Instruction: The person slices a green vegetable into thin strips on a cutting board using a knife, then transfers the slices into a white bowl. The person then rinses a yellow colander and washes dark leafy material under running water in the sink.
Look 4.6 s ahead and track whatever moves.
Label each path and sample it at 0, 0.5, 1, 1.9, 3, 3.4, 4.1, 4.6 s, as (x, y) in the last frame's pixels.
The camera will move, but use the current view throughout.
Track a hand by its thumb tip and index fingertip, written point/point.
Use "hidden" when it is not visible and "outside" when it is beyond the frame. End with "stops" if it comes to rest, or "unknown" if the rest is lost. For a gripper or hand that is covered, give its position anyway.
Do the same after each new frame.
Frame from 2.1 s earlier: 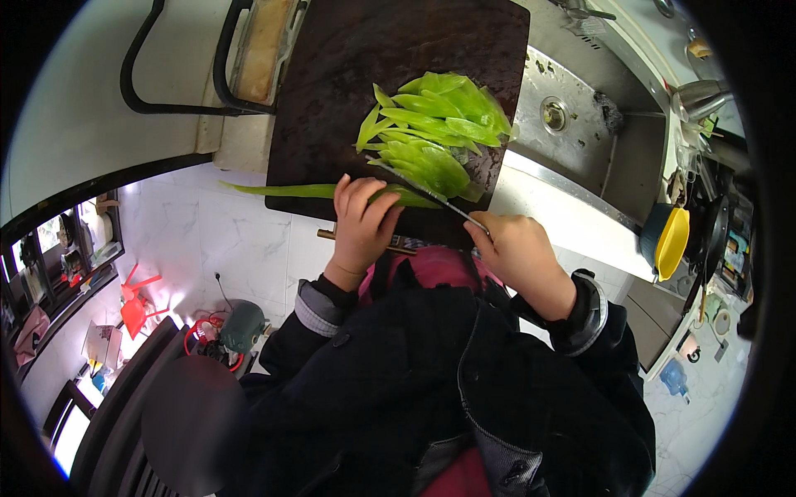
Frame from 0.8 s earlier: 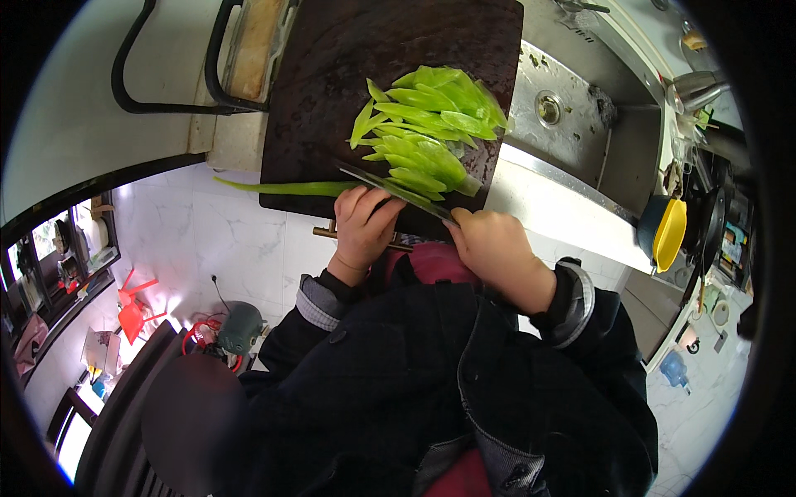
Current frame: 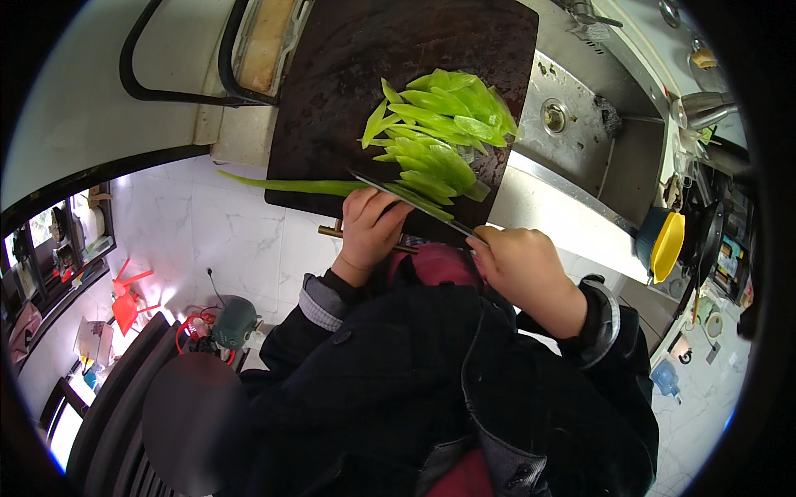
kitchen knife with wooden handle: (428, 209) (435, 194) (436, 215) (429, 211) (426, 180) (448, 219) (436, 215) (437, 213)
long green vegetable stalk: (323, 188) (334, 187) (328, 188) hidden (342, 177) (337, 182) stops
right hand: (468, 241)/(481, 243) (470, 229)/(478, 222) (480, 247)/(492, 242) (469, 242)/(480, 240) (459, 209)/(472, 215) (488, 253)/(500, 252) (477, 249)/(491, 251) (474, 245)/(494, 252)

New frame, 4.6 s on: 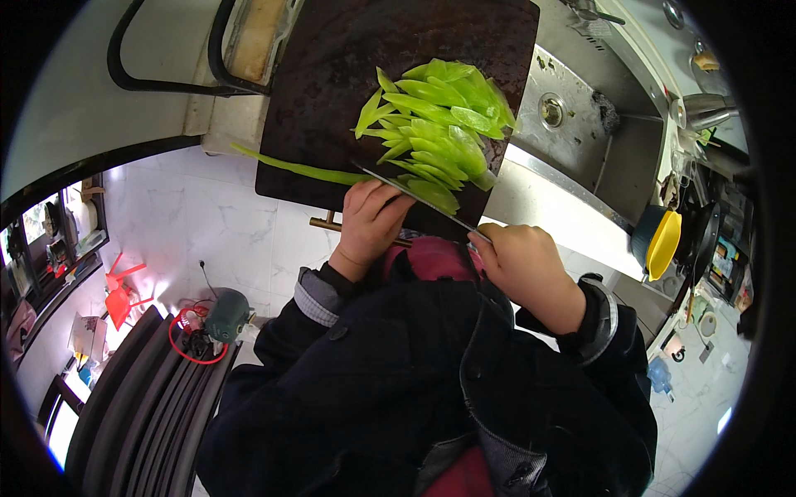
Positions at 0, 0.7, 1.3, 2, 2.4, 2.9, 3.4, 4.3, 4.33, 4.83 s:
kitchen knife with wooden handle: (432, 206) (434, 206) (438, 210) (415, 197) (419, 202) (435, 195) (448, 209) (433, 198) stops
long green vegetable stalk: (323, 174) (338, 173) (334, 173) (330, 172) (329, 173) (354, 167) (353, 166) (349, 162) stops
right hand: (469, 239)/(489, 246) (475, 240)/(489, 238) (477, 245)/(494, 247) (455, 229)/(470, 234) (460, 232)/(475, 237) (467, 225)/(482, 228) (484, 242)/(497, 243) (469, 231)/(481, 235) (471, 234)/(483, 237) (467, 234)/(487, 242)

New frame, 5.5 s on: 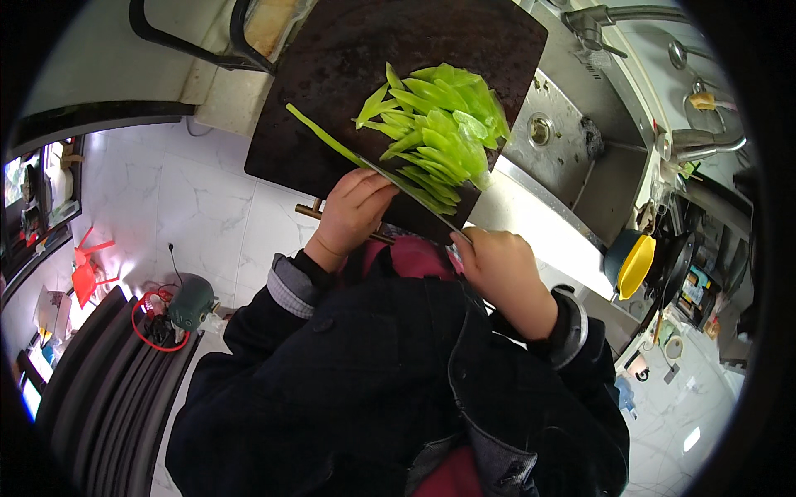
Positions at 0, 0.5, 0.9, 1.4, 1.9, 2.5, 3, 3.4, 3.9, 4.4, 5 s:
long green vegetable stalk: (341, 148) (355, 153) (352, 150) (350, 149) (347, 147) (355, 156) (352, 156) (351, 155) (356, 158) (362, 163) hidden
left hand: (386, 198)/(395, 186) (388, 190)/(392, 180) (388, 193)/(395, 182) (385, 192)/(391, 181) (381, 191)/(388, 181) (375, 185)/(382, 175) (376, 185)/(382, 175) (372, 186)/(379, 176) (355, 172)/(357, 163) stops
right hand: (454, 237)/(468, 247) (448, 228)/(465, 237) (455, 238)/(467, 243) (446, 237)/(465, 248) (437, 231)/(457, 243) (441, 227)/(457, 239) (442, 231)/(458, 244) (437, 229)/(455, 241) (433, 225)/(452, 238) (431, 227)/(452, 239) (439, 228)/(458, 241)

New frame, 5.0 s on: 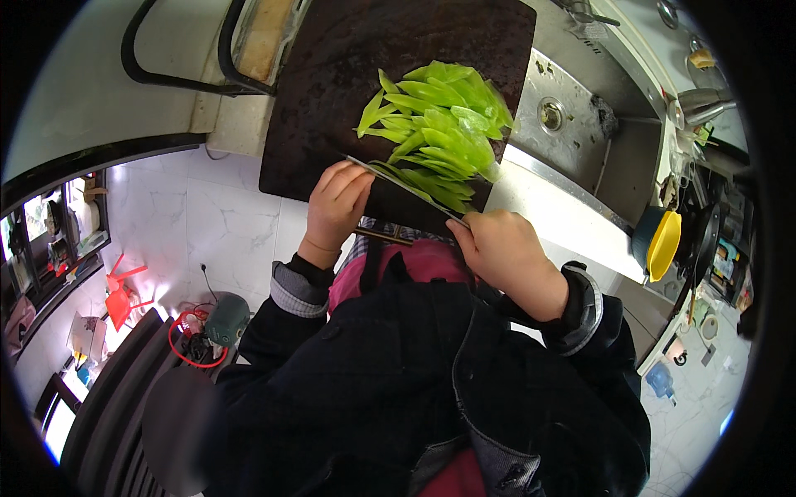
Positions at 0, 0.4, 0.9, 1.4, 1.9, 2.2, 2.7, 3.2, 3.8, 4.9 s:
kitchen knife with wooden handle: (418, 196) (429, 191) (530, 175) (559, 219) (522, 25) (530, 18) (643, 186) hidden hidden hidden
gray dish drawer: hidden hidden hidden hidden hidden hidden (620, 251) (620, 251) (620, 251) (626, 278)
left hand: (366, 181)/(369, 175) (373, 181)/(374, 174) (448, 231)/(456, 175) (449, 219)/(459, 137) (321, 182)/(344, 146) (319, 204)/(330, 171) (552, 312)/(567, 303) (605, 346)/(612, 347) (650, 307)/(657, 301) (650, 327)/(656, 317)
right hand: (451, 225)/(473, 236) (450, 216)/(471, 229) (524, 208)/(529, 158) (552, 239)/(541, 197) (527, 90)/(527, 57) (513, 87)/(512, 58) (580, 358)/(586, 350) (572, 385)/(576, 381) (634, 314)/(632, 308) (635, 279)/(625, 273)

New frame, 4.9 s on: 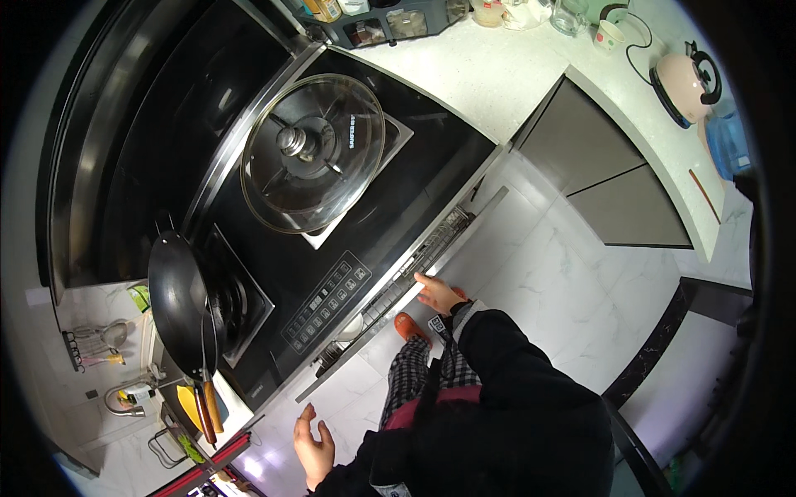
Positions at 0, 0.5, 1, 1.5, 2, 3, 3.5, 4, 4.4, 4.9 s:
gray dish drawer: (404, 298) (435, 319) (344, 367) stops
large white plate with brown flowers: hidden hidden hidden hidden (485, 256) (471, 202) (461, 187) (488, 228) (482, 215) (560, 203)
small white plate with blue flower: hidden (426, 252) (426, 252) (446, 244) (468, 234) (458, 204) (450, 192) (467, 254) (442, 266) (429, 205)
left hand: (320, 426)/(309, 408) (350, 399)/(347, 383) (414, 289)/(407, 280) (418, 280)/(403, 271) (419, 278)/(402, 269) (406, 269)/(416, 260) (402, 262)/(394, 250) (437, 258)/(430, 240) (411, 258)/(407, 239) (399, 220)/(397, 207)
right hand: (418, 273)/(417, 278) (456, 308)/(458, 319) (457, 250)/(462, 248) (453, 249)/(454, 238) (507, 250)/(510, 249) (513, 212)/(507, 212) (503, 199)/(498, 197) (539, 228)/(525, 220) (534, 210)/(507, 203) (610, 229)/(592, 211)

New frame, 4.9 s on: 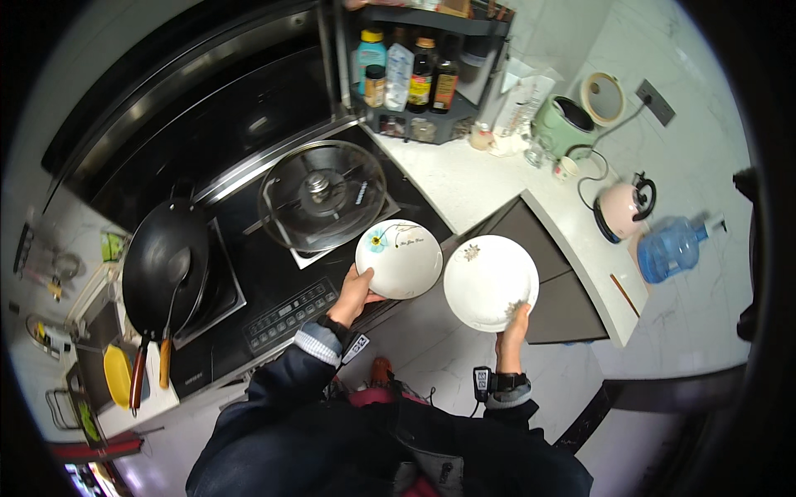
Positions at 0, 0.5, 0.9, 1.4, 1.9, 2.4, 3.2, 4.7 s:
large white plate with brown flowers: (491, 283) (518, 326) (419, 345) (231, 481) (164, 481) (104, 393) (110, 362) (117, 360)
small white plate with blue flower: (399, 258) (419, 224) (418, 229) (418, 229) (418, 229) (418, 229) hidden hidden
left hand: (371, 267)/(370, 260) (406, 242)/(398, 231) (351, 327)/(378, 331) outside/(220, 493) outside (86, 414)/(78, 405) (93, 341)/(87, 329) (81, 329)/(83, 329)
right hand: (527, 304)/(515, 293) (555, 358)/(540, 342) (478, 340)/(453, 326) (230, 451)/(233, 453) (161, 459)/(169, 460) (111, 396)/(113, 389) (116, 369)/(118, 367) (120, 365)/(119, 351)

